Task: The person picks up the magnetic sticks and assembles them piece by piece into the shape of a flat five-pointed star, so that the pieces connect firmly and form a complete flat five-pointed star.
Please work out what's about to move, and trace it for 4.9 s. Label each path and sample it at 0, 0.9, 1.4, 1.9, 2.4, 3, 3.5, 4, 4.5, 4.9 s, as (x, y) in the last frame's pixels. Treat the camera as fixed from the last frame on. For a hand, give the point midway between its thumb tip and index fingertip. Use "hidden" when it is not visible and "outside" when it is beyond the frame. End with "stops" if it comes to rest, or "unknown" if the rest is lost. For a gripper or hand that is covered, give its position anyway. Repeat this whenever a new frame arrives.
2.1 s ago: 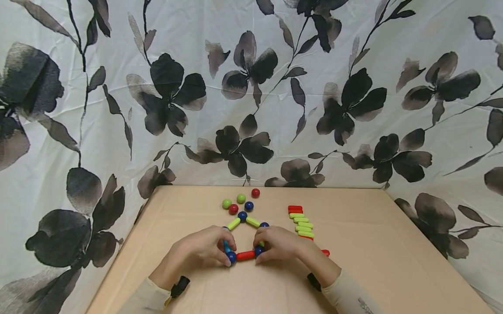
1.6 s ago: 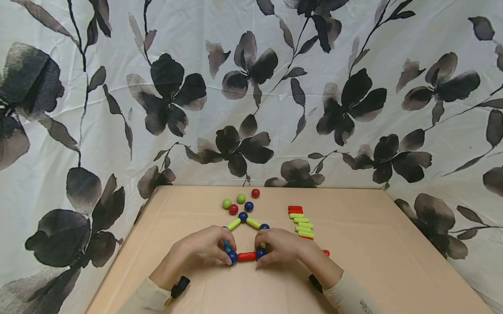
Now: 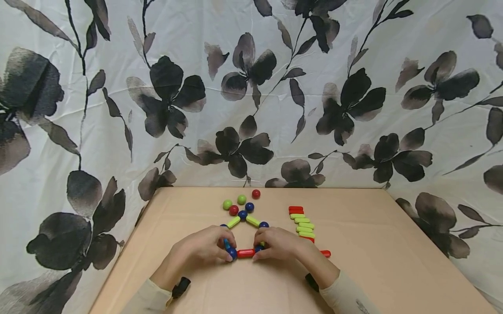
magnetic stick-and-ball pentagon frame: (244, 237) (246, 241) (244, 243) (242, 246) (244, 249) (242, 250) (241, 252) (240, 257) stops
red magnetic stick: (325, 254) (320, 255) (292, 234) (275, 235) (273, 234) (269, 228) (266, 226) (259, 226) (252, 224) (252, 224)
lime green magnetic stick: (303, 246) (303, 246) (303, 246) (303, 246) (303, 246) (303, 246) (297, 246) (279, 245) (268, 240) (267, 239)
left hand: (232, 257) (229, 262) (227, 264) (225, 269) (229, 274) (235, 239) (234, 234) (230, 243) (228, 248) (229, 248)
right hand: (251, 257) (319, 261) (290, 240) (271, 239) (268, 236) (269, 227) (295, 249) (276, 241) (264, 234) (263, 232)

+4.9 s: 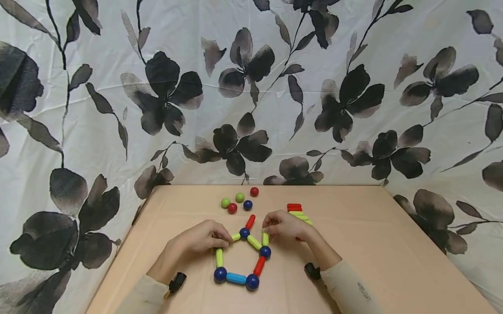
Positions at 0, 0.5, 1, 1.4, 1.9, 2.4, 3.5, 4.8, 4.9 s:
red magnetic stick: (251, 222) (251, 224) (255, 229) stops
dark blue magnetic ball: (248, 205) (248, 205) (248, 205) (248, 205) (252, 207) (267, 221) stops
right hand: (261, 229) (249, 222) (253, 226) (252, 213) (247, 212) (263, 221) (261, 227) stops

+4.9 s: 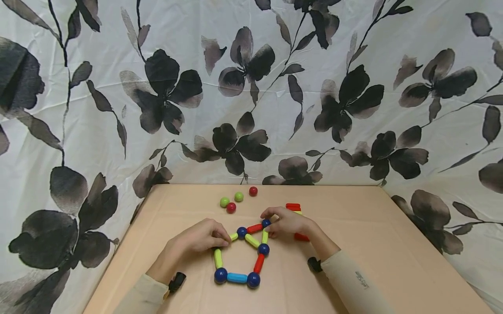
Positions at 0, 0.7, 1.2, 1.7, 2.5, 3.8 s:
magnetic stick-and-ball pentagon frame: (239, 256) (243, 258) (243, 257) (248, 253) (252, 249) (255, 257)
red magnetic stick: (255, 229) (242, 226) (242, 226) (226, 228) (225, 234) (224, 248)
lime green magnetic stick: (265, 236) (255, 228) (255, 228) (237, 224) (236, 224) (233, 236)
dark blue magnetic ball: (266, 223) (250, 218) (250, 217) (225, 219) (224, 219) hidden
red magnetic stick: (293, 205) (293, 205) (293, 205) (293, 205) (292, 205) (266, 204)
left hand: (227, 246) (225, 249) (233, 242) (227, 245) (232, 250) (232, 261)
right hand: (261, 227) (266, 244) (259, 267) (265, 248) (288, 202) (261, 203)

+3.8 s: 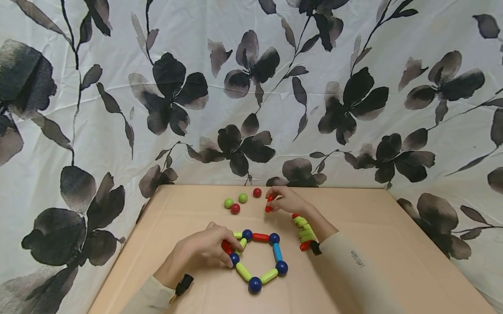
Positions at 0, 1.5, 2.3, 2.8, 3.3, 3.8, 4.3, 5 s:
red magnetic stick: (270, 205) (255, 225) stops
red magnetic stick: (296, 215) (296, 215) (294, 211) (287, 204) (270, 221) (268, 226) stops
right hand: (265, 204) (288, 202) (292, 215) (282, 205) (266, 220) (263, 225) (261, 211) (253, 196)

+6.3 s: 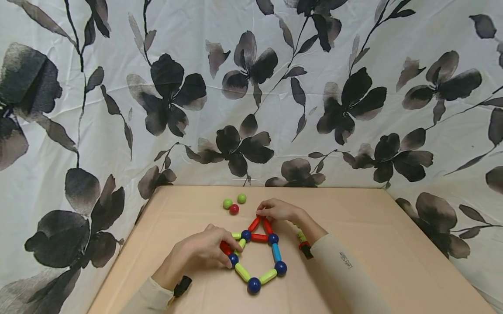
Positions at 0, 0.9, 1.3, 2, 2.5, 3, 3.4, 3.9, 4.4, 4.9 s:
red magnetic stick: (226, 249) (226, 249) (225, 248) (226, 250) (225, 252) (228, 257) (227, 266) (227, 265) (231, 275) (234, 279)
lime green magnetic stick: (236, 235) (235, 236) (235, 236) (236, 237) (234, 238) hidden hidden hidden (223, 262) (225, 268)
dark blue magnetic ball: hidden hidden hidden hidden hidden hidden hidden (214, 260) (215, 273) (218, 282)
red magnetic stick: (255, 225) (254, 225) (254, 227) (254, 227) (253, 227) (244, 228) (240, 228) (240, 228) (234, 235) (228, 243)
red magnetic stick: (267, 227) (267, 228) (266, 229) (266, 229) (265, 228) (255, 226) (252, 224) (252, 225) (244, 228) (237, 229)
red magnetic ball: (261, 215) (261, 215) (261, 218) (261, 219) (260, 220) (247, 219) (241, 218) (241, 219) (232, 223) hidden
left hand: (234, 262) (233, 262) (233, 262) (234, 264) (234, 265) (237, 268) (239, 260) (239, 247) (239, 254) (238, 257)
right hand: (255, 215) (258, 218) (258, 219) (268, 241) (265, 242) (262, 237) (261, 233) (271, 247) (273, 247) (274, 228)

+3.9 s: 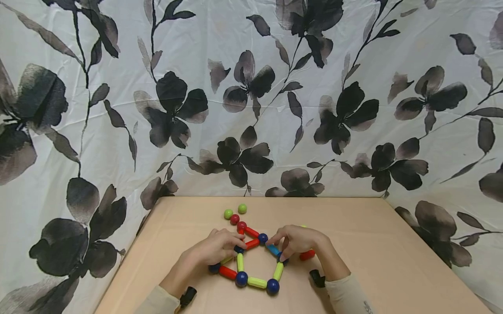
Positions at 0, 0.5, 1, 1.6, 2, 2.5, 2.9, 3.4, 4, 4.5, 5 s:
red magnetic stick: (228, 273) (232, 283) (235, 287) (240, 292) stops
lime green magnetic stick: hidden (224, 271) (226, 276) (229, 280) stops
dark blue magnetic ball: (215, 268) (217, 281) (219, 291) (223, 298) stops
red magnetic stick: (240, 235) (235, 243) (229, 250) stops
red magnetic stick: (252, 233) (245, 235) (238, 237) stops
lime green magnetic stick: hidden hidden hidden (298, 228) (294, 226) (269, 216) (253, 220) (251, 228) stops
left hand: (240, 255) (240, 262) (238, 265) stops
right hand: (271, 255) (273, 255) (274, 236) (294, 230) (291, 230) (264, 214) (250, 218) (248, 227) (252, 228) (270, 219) (298, 221)

